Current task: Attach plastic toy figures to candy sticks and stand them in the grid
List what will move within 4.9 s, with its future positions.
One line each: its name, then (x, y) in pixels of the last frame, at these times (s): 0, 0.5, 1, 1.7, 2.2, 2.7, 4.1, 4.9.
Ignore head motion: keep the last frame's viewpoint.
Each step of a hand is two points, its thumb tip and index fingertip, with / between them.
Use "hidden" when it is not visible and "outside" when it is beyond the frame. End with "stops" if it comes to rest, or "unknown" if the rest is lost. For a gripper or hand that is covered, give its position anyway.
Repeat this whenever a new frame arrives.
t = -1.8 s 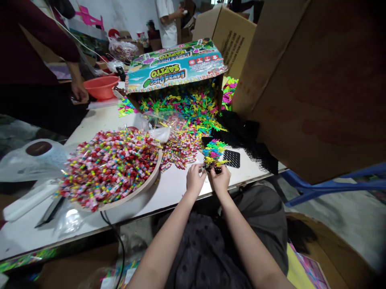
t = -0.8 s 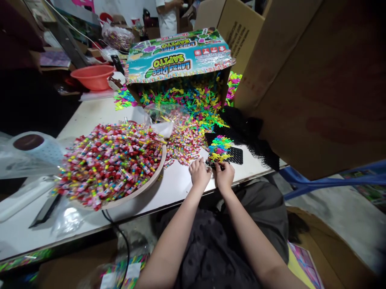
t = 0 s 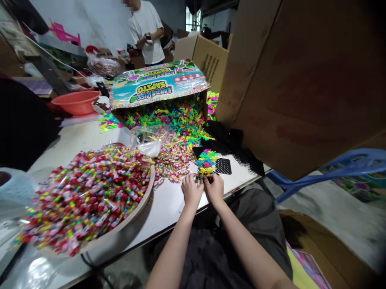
black grid stand filled with toy-topped candy sticks: (206, 172) (202, 173) (200, 173) (200, 179) stops
right hand: (206, 177)/(207, 178) (202, 179)/(203, 180) (203, 180)/(202, 180) (211, 187)/(206, 185) (210, 187)/(206, 185) (209, 188)/(205, 185) (205, 179)/(206, 178) (206, 179)/(206, 178)

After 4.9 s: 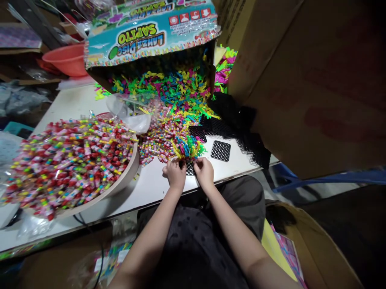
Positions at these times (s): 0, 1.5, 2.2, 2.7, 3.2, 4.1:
left hand: (184, 162)/(181, 160) (185, 173)/(185, 170) (184, 174)/(185, 170) (183, 169)/(181, 164) (187, 168)/(187, 166) (188, 167)/(186, 166)
right hand: (196, 163)/(196, 163) (186, 162)/(189, 163) (190, 172)/(191, 170) (188, 169)/(191, 168) (192, 166)/(195, 170) (192, 168)/(195, 170)

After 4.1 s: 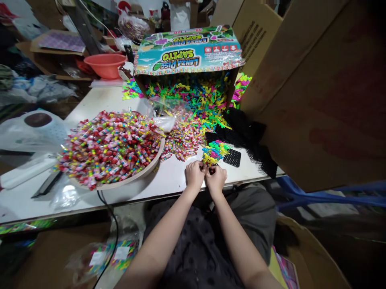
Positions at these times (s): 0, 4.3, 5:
black grid stand filled with toy-topped candy sticks: (212, 161) (211, 171) (211, 171)
blue plastic toy figure: hidden (224, 188) (211, 191)
candy stick with red tip: hidden (242, 196) (237, 187)
right hand: (208, 168)/(210, 171) (224, 190)/(221, 190) (234, 190)/(232, 182)

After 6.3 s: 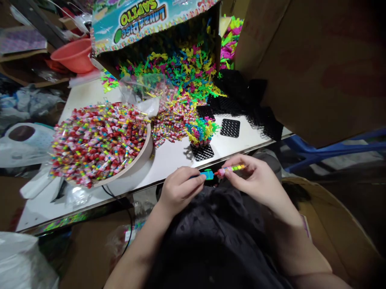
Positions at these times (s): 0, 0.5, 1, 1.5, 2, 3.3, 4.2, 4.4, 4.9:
blue plastic toy figure: (206, 175) (206, 177) (205, 177) (202, 152) (183, 159) (191, 144) hidden hidden hidden
candy stick with red tip: (230, 170) (230, 175) (223, 175) (203, 169) (189, 170) (191, 152) hidden hidden hidden
left hand: (202, 184)/(207, 180) (202, 185)/(206, 184) (203, 183)/(204, 181) (189, 169)/(189, 164) (192, 173)/(191, 171) (193, 150)/(194, 151) stops
right hand: (222, 171)/(224, 170) (223, 178)/(223, 174) (218, 177)/(218, 174) (205, 168)/(201, 167) (191, 175)/(192, 171) (231, 162)/(228, 160) (217, 148)/(215, 146) (214, 151)/(212, 149) (213, 156)/(212, 151)

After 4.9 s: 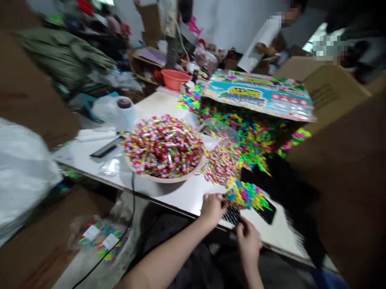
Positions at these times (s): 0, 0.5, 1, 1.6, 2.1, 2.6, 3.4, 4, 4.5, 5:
black grid stand filled with toy-topped candy sticks: (234, 209) (240, 205) (245, 202) (245, 199) (246, 200) (246, 201) (241, 202) (221, 195) stops
left hand: (220, 197)/(218, 197) (221, 205)/(219, 195) (222, 208)/(230, 202) (223, 207)/(230, 200) (224, 207)/(230, 200) (223, 207)/(228, 199) (220, 202)/(224, 193) (187, 226)/(184, 228) (184, 222)/(175, 226) (184, 218)/(175, 224)

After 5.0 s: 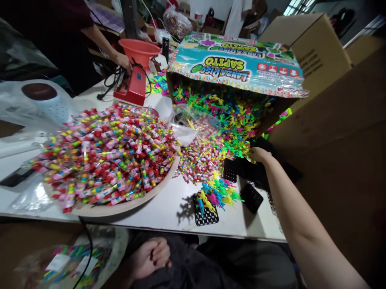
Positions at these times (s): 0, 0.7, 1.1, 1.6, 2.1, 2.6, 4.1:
yellow plastic horse figure: hidden (145, 273) (126, 268) (78, 285) (78, 287) (124, 244) (119, 223)
wrapped candy stick: hidden hidden hidden hidden (196, 150) (184, 132) hidden
left hand: (164, 246)/(153, 255) outside/(160, 288) (143, 272)/(142, 273) outside/(97, 259) outside/(91, 263) (133, 245)/(132, 230) (128, 220)/(125, 213)

